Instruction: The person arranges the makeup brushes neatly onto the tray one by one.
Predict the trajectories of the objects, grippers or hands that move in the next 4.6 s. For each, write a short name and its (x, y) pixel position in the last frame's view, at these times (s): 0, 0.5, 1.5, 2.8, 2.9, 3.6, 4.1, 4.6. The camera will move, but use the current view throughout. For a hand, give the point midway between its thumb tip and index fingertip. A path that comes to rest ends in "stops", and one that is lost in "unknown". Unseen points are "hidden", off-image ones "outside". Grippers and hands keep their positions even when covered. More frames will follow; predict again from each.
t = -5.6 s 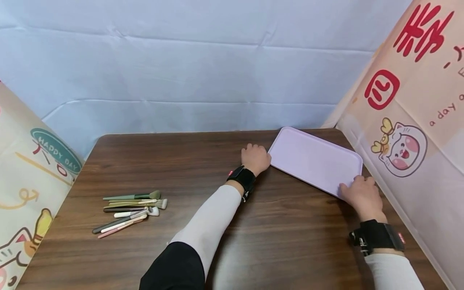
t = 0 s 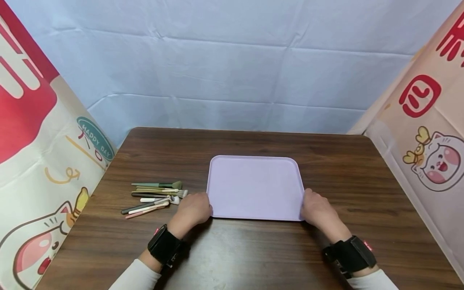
left hand: (211, 206) (208, 207) (201, 205) (158, 213) (158, 212) (156, 208) (158, 212) (160, 210)

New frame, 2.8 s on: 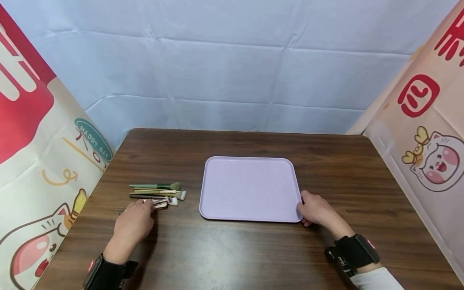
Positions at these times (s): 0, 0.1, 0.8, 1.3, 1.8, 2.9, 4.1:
slim white makeup brush: (152, 207) (152, 207) (152, 206) (153, 209) (153, 209) (170, 199) (202, 197)
left hand: (156, 214) (156, 213) (154, 210) (156, 213) (158, 211) (175, 202) (207, 196)

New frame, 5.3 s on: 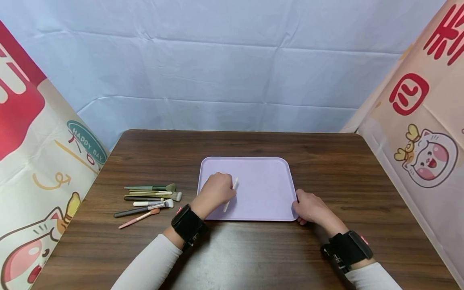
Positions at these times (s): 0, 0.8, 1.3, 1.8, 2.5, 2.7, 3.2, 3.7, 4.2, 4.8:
slim white makeup brush: (231, 195) (255, 192) (267, 190) (275, 190) (282, 190) (283, 190) (286, 190) stops
left hand: (235, 193) (258, 187) (269, 185) (278, 185) (286, 183) (287, 183) (290, 185) (292, 185) (287, 182) (269, 179)

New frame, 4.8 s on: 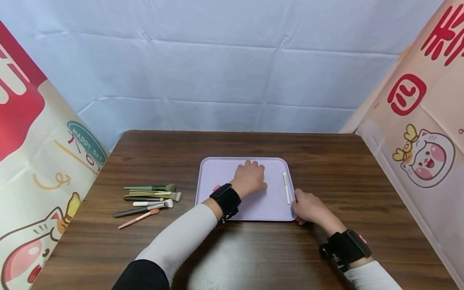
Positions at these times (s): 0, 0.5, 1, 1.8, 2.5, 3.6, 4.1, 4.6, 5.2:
pink makeup brush: (139, 218) (139, 218) (139, 218) (139, 218) hidden (143, 217) (145, 218) (149, 216) (163, 207)
left hand: (268, 179) (254, 177) (232, 176) (194, 185) (165, 199) (149, 216) (150, 220) (153, 219) (168, 209)

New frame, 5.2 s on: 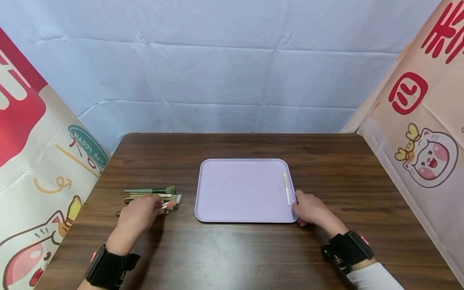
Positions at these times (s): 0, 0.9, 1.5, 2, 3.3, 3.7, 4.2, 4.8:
pink makeup brush: (160, 210) (180, 198) (197, 193) (215, 191) (255, 190) (263, 192) (272, 192) (276, 194)
left hand: (167, 211) (188, 201) (206, 191) (222, 188) (259, 186) (268, 188) (277, 191) (280, 191)

